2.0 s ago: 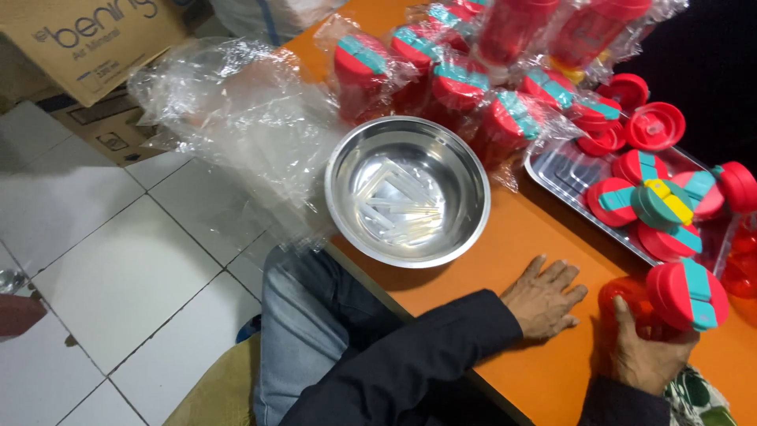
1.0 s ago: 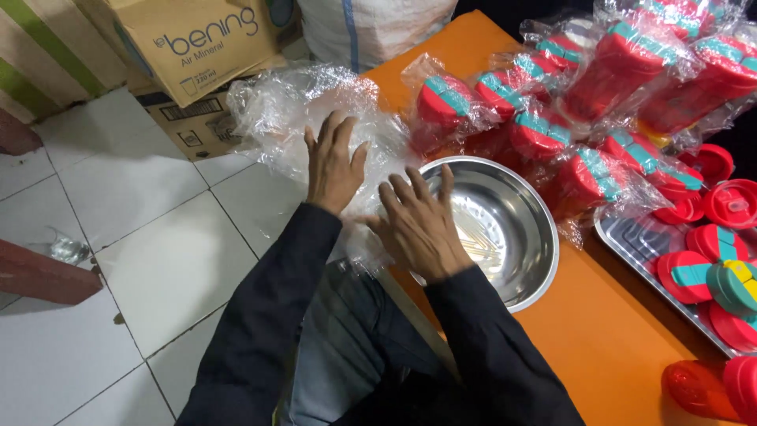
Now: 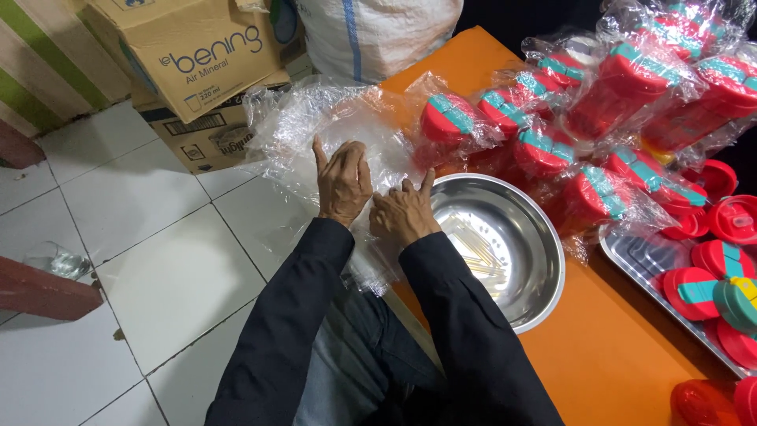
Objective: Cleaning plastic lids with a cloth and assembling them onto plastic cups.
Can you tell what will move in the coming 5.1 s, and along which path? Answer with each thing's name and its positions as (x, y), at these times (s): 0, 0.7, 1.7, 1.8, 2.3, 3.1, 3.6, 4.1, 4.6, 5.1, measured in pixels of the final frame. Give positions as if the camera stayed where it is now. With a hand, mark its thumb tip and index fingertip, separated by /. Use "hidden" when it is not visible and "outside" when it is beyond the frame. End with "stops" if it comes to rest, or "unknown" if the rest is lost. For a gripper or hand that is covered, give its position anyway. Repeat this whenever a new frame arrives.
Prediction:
clear plastic bag: (355, 148) (362, 101) (508, 163) (523, 181) (579, 212) (632, 205) (634, 225) (698, 292) (659, 321) (632, 361)
left hand: (364, 154)/(367, 149) (373, 117)/(379, 113) (445, 134)/(448, 133) (446, 128)/(462, 139) (505, 149)/(503, 149) (524, 168)/(526, 169) (521, 174)/(528, 176) (600, 245)/(559, 200) (631, 262)/(655, 246) (623, 287)/(628, 280)
right hand: (382, 213)/(379, 200) (408, 149)/(396, 150) (596, 196)/(563, 179) (615, 207)/(587, 191) (688, 230)/(674, 218) (610, 284)/(590, 265) (604, 312)/(588, 341) (739, 333)/(735, 313) (636, 349)/(675, 324) outside/(612, 392)

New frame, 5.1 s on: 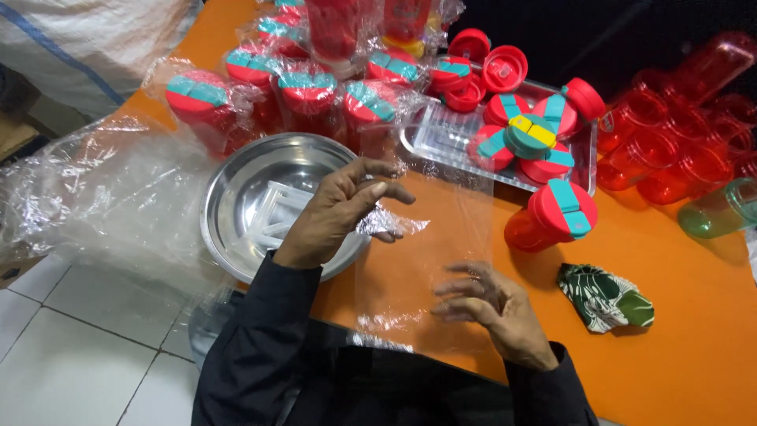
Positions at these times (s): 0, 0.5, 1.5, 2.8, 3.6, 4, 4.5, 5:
red tumbler with red and teal lid: (552, 217) (552, 217) (552, 217) (563, 212) (516, 185) (500, 180) stops
clear plastic bag: (426, 243) (443, 252) (429, 247) (448, 269) (463, 255) (459, 263) (465, 269) (467, 250)
left hand: (388, 187)/(399, 178) (435, 298)/(433, 263) (394, 309)/(411, 285) (448, 215)/(452, 210) (498, 240)/(467, 212) (501, 230)/(436, 155) (504, 249)/(441, 155) (514, 243)/(431, 143)
right hand: (469, 296)/(449, 269) (465, 291)/(490, 278) (420, 255)/(433, 231) (542, 209)/(602, 180) (500, 189)/(533, 129) (493, 188)/(519, 116) (496, 194)/(510, 116) (486, 206)/(504, 119)

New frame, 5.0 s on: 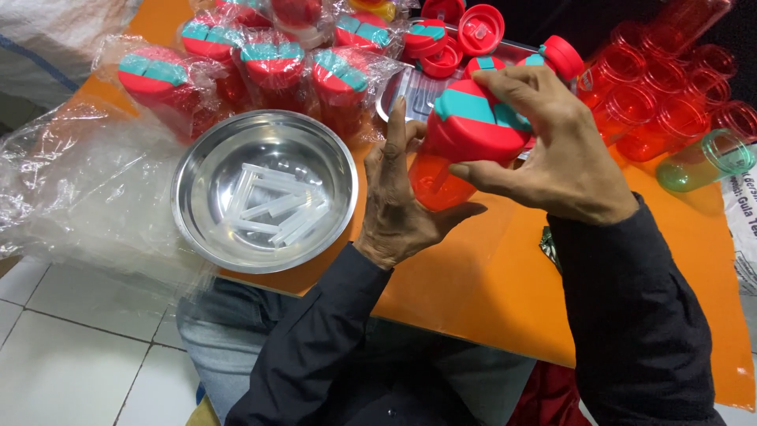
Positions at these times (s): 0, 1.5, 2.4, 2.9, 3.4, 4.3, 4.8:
red tumbler with red and teal lid: (467, 144) (453, 139) (462, 146) (462, 151) (447, 176) (442, 185) (440, 183)
clear plastic bag: (440, 219) (427, 158) (431, 164) (436, 171) (448, 207) (441, 207) (439, 206)
left hand: (489, 208)/(396, 109) (462, 191)/(409, 92) (466, 198)/(423, 105) (472, 206)/(434, 124) (460, 219)/(426, 132) (448, 174)/(418, 153) (408, 180)/(405, 173)
right hand: (458, 172)/(472, 79) (438, 174)/(460, 83) (441, 173)/(461, 104) (440, 174)/(469, 108) (475, 161)/(478, 139) (499, 161)/(494, 165) (489, 162)/(488, 161)

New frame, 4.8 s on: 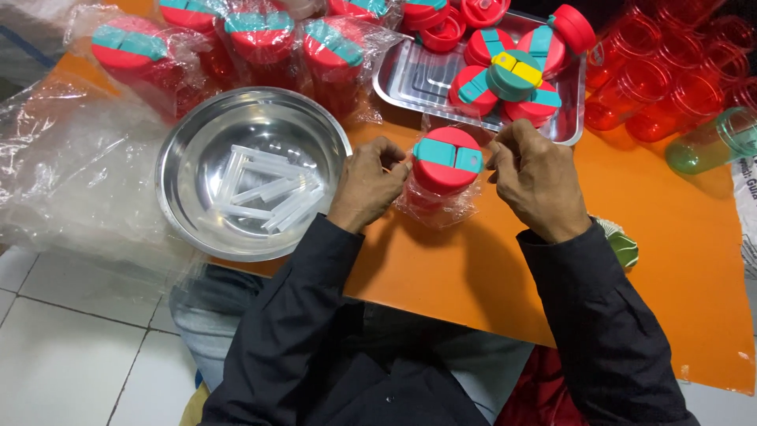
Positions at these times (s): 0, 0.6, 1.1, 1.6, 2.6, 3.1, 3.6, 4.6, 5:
red tumbler with red and teal lid: (444, 169) (444, 169) (444, 169) (444, 169) (444, 169) (439, 177) (439, 179) (451, 185) (456, 188)
clear plastic bag: (440, 193) (431, 187) (438, 193) (446, 188) (449, 165) (446, 175) (447, 177) (455, 182) (457, 172)
left hand: (407, 165)/(404, 157) (403, 160)/(405, 164) (434, 144)/(418, 134) (415, 126)/(412, 129) (439, 88)/(430, 83) (430, 232)/(407, 150) (439, 219)/(406, 154) (458, 231)/(417, 154) (455, 240)/(398, 165)
right hand: (494, 146)/(492, 145) (451, 180)/(438, 160) (470, 208)/(447, 167) (517, 146)/(503, 163) (502, 111)/(477, 114) (460, 193)/(470, 158) (446, 196)/(475, 170) (462, 194)/(459, 166) (533, 129)/(485, 128)

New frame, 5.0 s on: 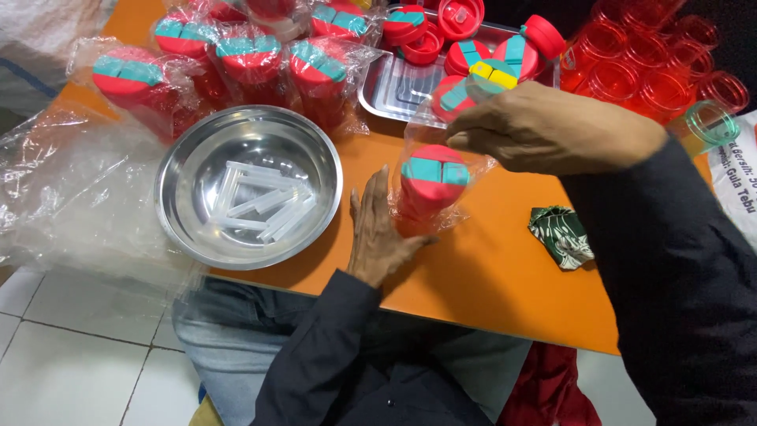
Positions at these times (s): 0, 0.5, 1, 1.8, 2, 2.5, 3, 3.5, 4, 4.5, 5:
clear plastic bag: (435, 172) (457, 174) (447, 167) (445, 166) (443, 169) (446, 164) (453, 154) (435, 172) (427, 172) (426, 171) (428, 181)
left hand: (440, 238)/(382, 168) (437, 200)/(438, 140) (400, 159)/(386, 149) (399, 142)/(386, 139) (399, 145)/(394, 135) (399, 130)/(393, 131) (423, 183)/(379, 79) (433, 185)/(415, 115) (429, 165)/(418, 123) (416, 161)/(417, 140) (392, 158)/(406, 159)
right hand: (503, 127)/(460, 129) (518, 187)/(491, 129) (536, 146)/(525, 148) (544, 117)/(536, 122) (561, 143)/(513, 124) (549, 123)/(539, 107) (540, 184)/(585, 66) (443, 191)/(485, 109) (450, 178)/(464, 127) (452, 170)/(455, 148) (473, 182)/(460, 183)

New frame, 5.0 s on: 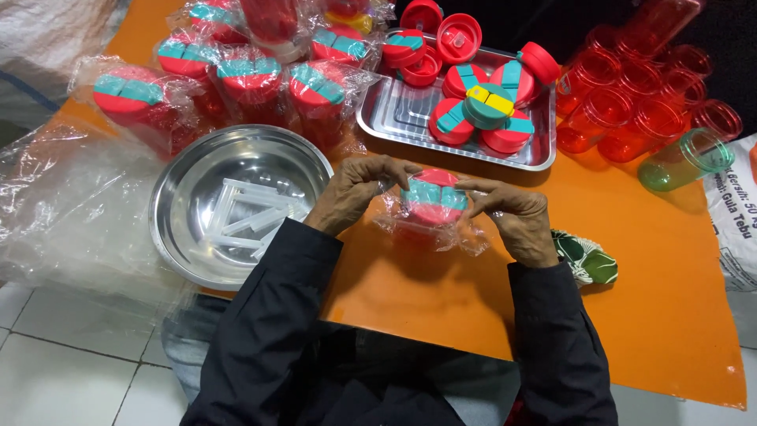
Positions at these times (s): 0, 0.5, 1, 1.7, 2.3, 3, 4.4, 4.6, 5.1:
red tumbler with red and teal lid: (431, 205) (435, 208) (435, 205) (444, 206) (439, 208) (443, 204) (440, 220) stops
clear plastic bag: (432, 208) (436, 213) (445, 209) (451, 213) (443, 220) (435, 211) (432, 224) stops
left hand: (396, 184)/(410, 186) (427, 223)/(403, 201) (422, 229)/(429, 167) (406, 210)/(434, 173) (401, 211)/(433, 172) (438, 220)/(422, 193) (432, 252)/(449, 184) (430, 249)/(446, 184) (431, 255)/(442, 189)
right hand: (476, 209)/(463, 210) (468, 205)/(466, 221) (526, 215)/(506, 180) (448, 229)/(452, 226) (449, 198)/(455, 154) (447, 202)/(476, 189) (426, 255)/(454, 180) (429, 255)/(459, 183) (422, 260)/(453, 180)

